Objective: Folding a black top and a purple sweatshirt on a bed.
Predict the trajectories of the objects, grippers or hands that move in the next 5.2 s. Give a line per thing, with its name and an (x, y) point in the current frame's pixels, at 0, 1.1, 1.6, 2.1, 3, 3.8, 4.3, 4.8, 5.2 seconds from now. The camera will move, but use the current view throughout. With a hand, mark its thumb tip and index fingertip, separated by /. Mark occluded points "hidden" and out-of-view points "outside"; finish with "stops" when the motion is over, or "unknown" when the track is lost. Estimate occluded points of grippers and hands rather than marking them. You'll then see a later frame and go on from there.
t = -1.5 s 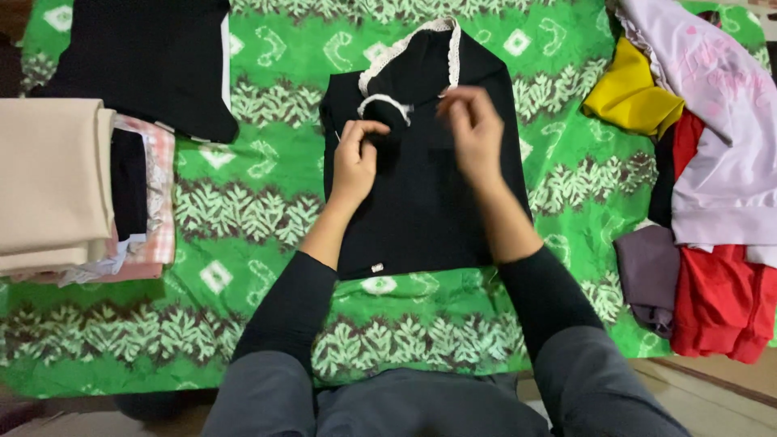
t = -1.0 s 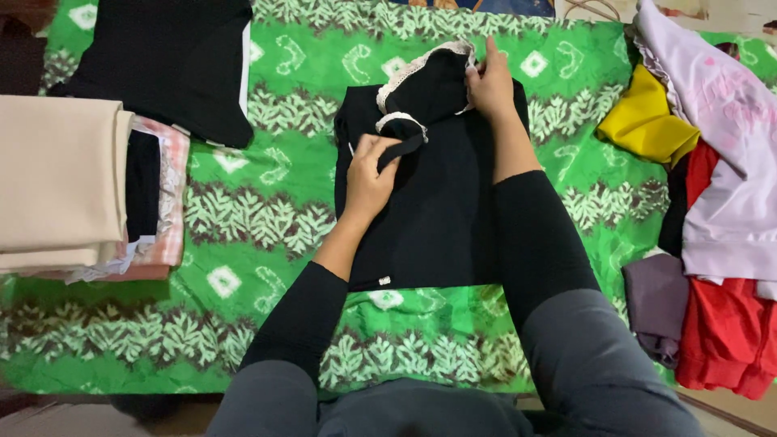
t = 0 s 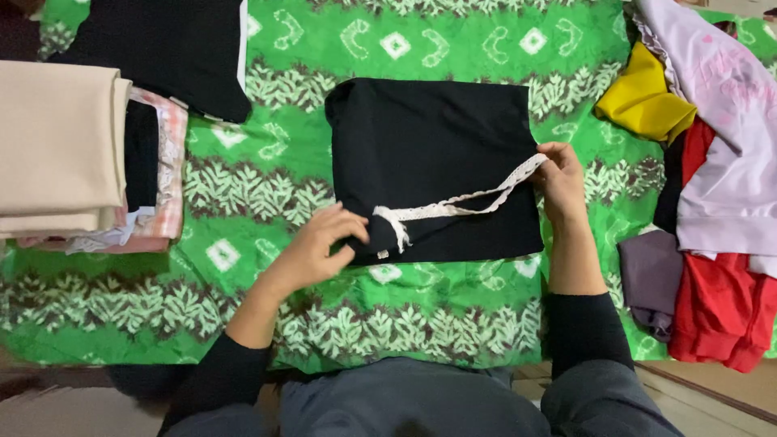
black top with white lace trim: (435, 170) (434, 162) (432, 163) (432, 161) (437, 141) (406, 144) (386, 184) (404, 240) (430, 47)
left hand: (351, 249)/(358, 241) (353, 85)/(347, 57) (340, 198)/(335, 161) (374, 219)/(338, 161) (363, 242)/(367, 203) (390, 261)/(395, 246) (345, 314)/(325, 259) (263, 253)/(231, 206) (298, 14)/outside
right hand: (541, 159)/(541, 147) (530, 76)/(534, 67) (519, 155)/(541, 119) (395, 241)/(383, 198) (513, 193)/(537, 174) (397, 273)/(424, 232) (452, 171)/(421, 166) (670, 211)/(656, 190) (724, 74)/(720, 56)

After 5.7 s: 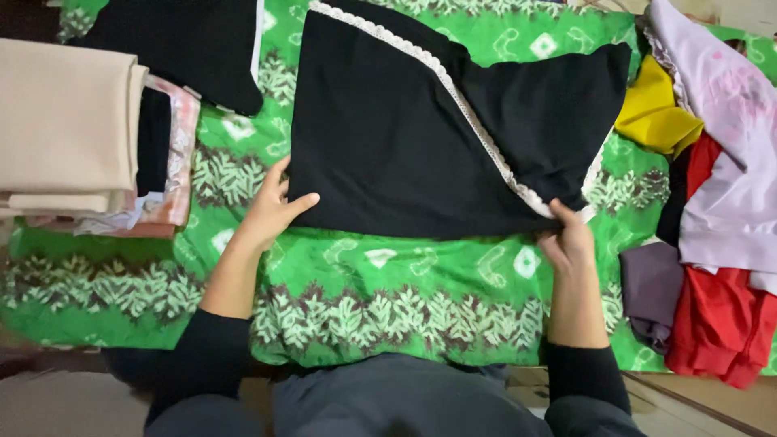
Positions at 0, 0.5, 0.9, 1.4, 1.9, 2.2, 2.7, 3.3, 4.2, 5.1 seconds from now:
black top with white lace trim: (437, 140) (420, 148) (422, 135) (427, 168) (426, 178) (425, 176) (436, 173) stops
left hand: (314, 194)/(292, 153) (291, 228)/(291, 199) (291, 240)/(291, 212) (300, 259)/(301, 225) (312, 213)/(294, 166) (359, 134)/(343, 96) (358, 129)/(341, 95) (357, 131)/(340, 97) (358, 132)/(341, 97) (360, 138)/(341, 96)
right hand: (555, 199)/(555, 183) (599, 168)/(563, 158) (669, 109)/(680, 84) (561, 223)/(583, 212) (610, 142)/(627, 141) (595, 112)/(616, 104) (684, 130)/(736, 121) (528, 270)/(527, 248) (576, 134)/(602, 106) (359, 181)/(357, 136)

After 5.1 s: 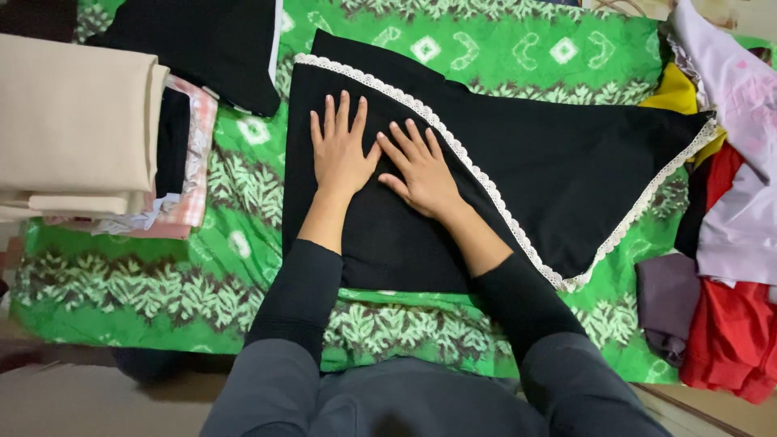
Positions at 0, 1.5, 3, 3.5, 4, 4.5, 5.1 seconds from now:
left hand: (380, 140)/(362, 97) (333, 55)/(311, 22) (396, 153)/(375, 113) stops
right hand: (377, 183)/(377, 137) (383, 171)/(386, 134) (428, 171)/(445, 130) (644, 168)/(673, 159) (661, 138)/(679, 142) (699, 135)/(725, 127) (510, 200)/(525, 157)

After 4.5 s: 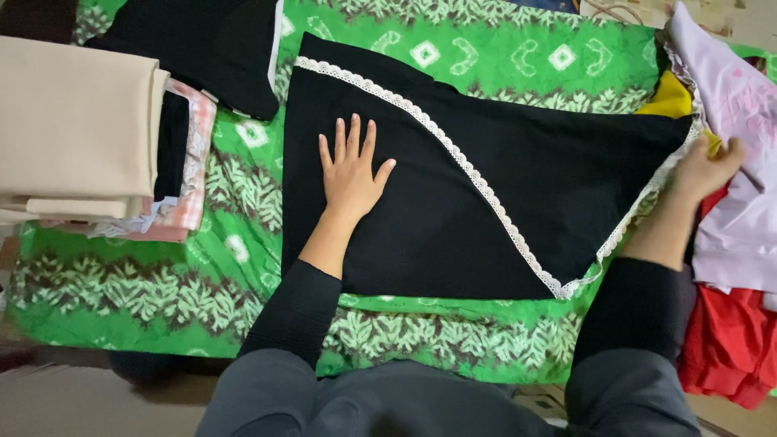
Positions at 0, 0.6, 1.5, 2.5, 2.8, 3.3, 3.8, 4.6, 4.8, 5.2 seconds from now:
left hand: (393, 161)/(370, 120) (392, 160)/(371, 120) (393, 161)/(370, 120) (308, 82)/(291, 36) (304, 81)/(296, 42) (301, 102)/(304, 82) (329, 120)/(327, 90) (385, 137)/(373, 89) (388, 147)/(372, 103) (388, 149)/(390, 113)
right hand: (691, 140)/(717, 133) (506, 205)/(521, 162) (399, 189)/(402, 144) (397, 185)/(399, 146) (397, 184)/(399, 146) (397, 184)/(399, 146) (398, 183)/(401, 145) (399, 184)/(401, 145) (398, 185)/(400, 146) (435, 154)/(437, 121)

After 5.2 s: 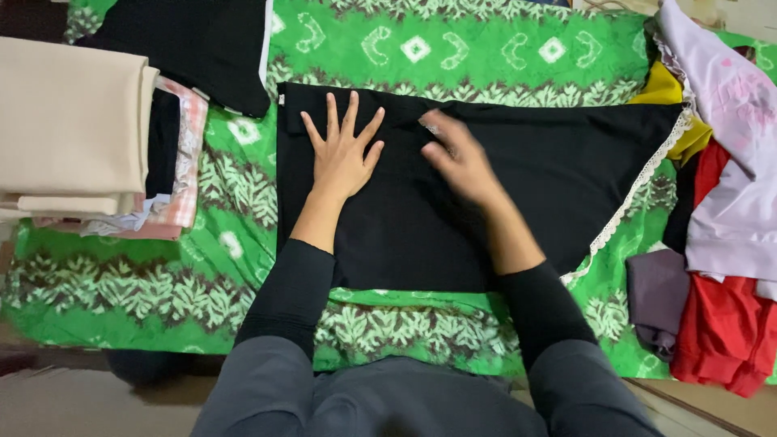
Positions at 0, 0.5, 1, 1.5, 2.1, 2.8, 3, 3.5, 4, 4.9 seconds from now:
black top with white lace trim: (447, 191) (449, 193) (450, 193) (446, 193) (445, 194) (445, 194) (444, 195) (383, 188) (371, 190) (377, 189)
left hand: (382, 145)/(383, 109) (381, 147)/(381, 111) (382, 146)/(382, 110) (381, 145)/(381, 111) (383, 145)/(383, 110) (385, 147)/(385, 110) (384, 145)/(384, 112) (344, 105)/(373, 101) (229, 97)/(288, 93) (275, 96)/(270, 94)
right hand: (429, 150)/(430, 116) (634, 131)/(635, 128) (681, 152)/(686, 152) (629, 168)/(657, 160) (603, 177)/(628, 175) (596, 167)/(613, 166) (597, 169)/(613, 166) (415, 138)/(430, 106) (441, 110)/(449, 90) (472, 109)/(477, 106)

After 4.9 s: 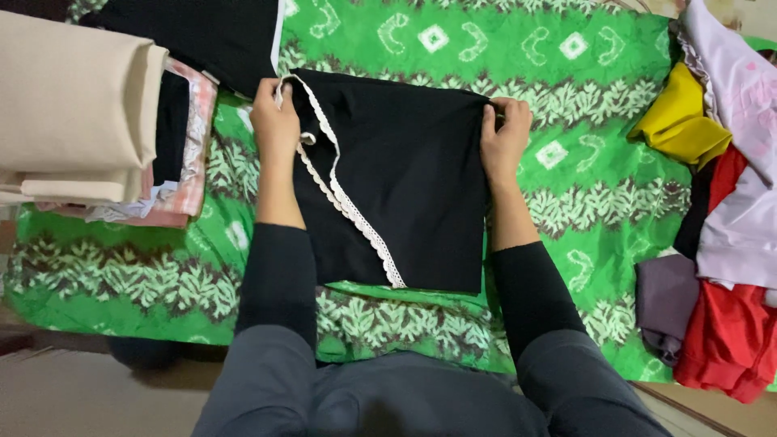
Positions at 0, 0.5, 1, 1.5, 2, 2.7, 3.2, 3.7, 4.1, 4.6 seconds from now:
left hand: (288, 86)/(283, 83) (265, 70)/(255, 62) (285, 66)/(256, 42) (310, 81)/(283, 63) (313, 98)/(308, 84) (310, 68)/(303, 52) (394, 146)/(369, 89) (411, 178)/(394, 132) (410, 179)/(394, 134) (362, 231)/(364, 190)
right hand: (489, 106)/(495, 103) (489, 107)/(494, 102) (489, 107)/(493, 101) (488, 109)/(492, 103) (488, 109)/(492, 103) (487, 109)/(491, 102) (488, 110)/(495, 94) (416, 157)/(433, 116) (416, 158)/(433, 118) (452, 218)/(443, 199)

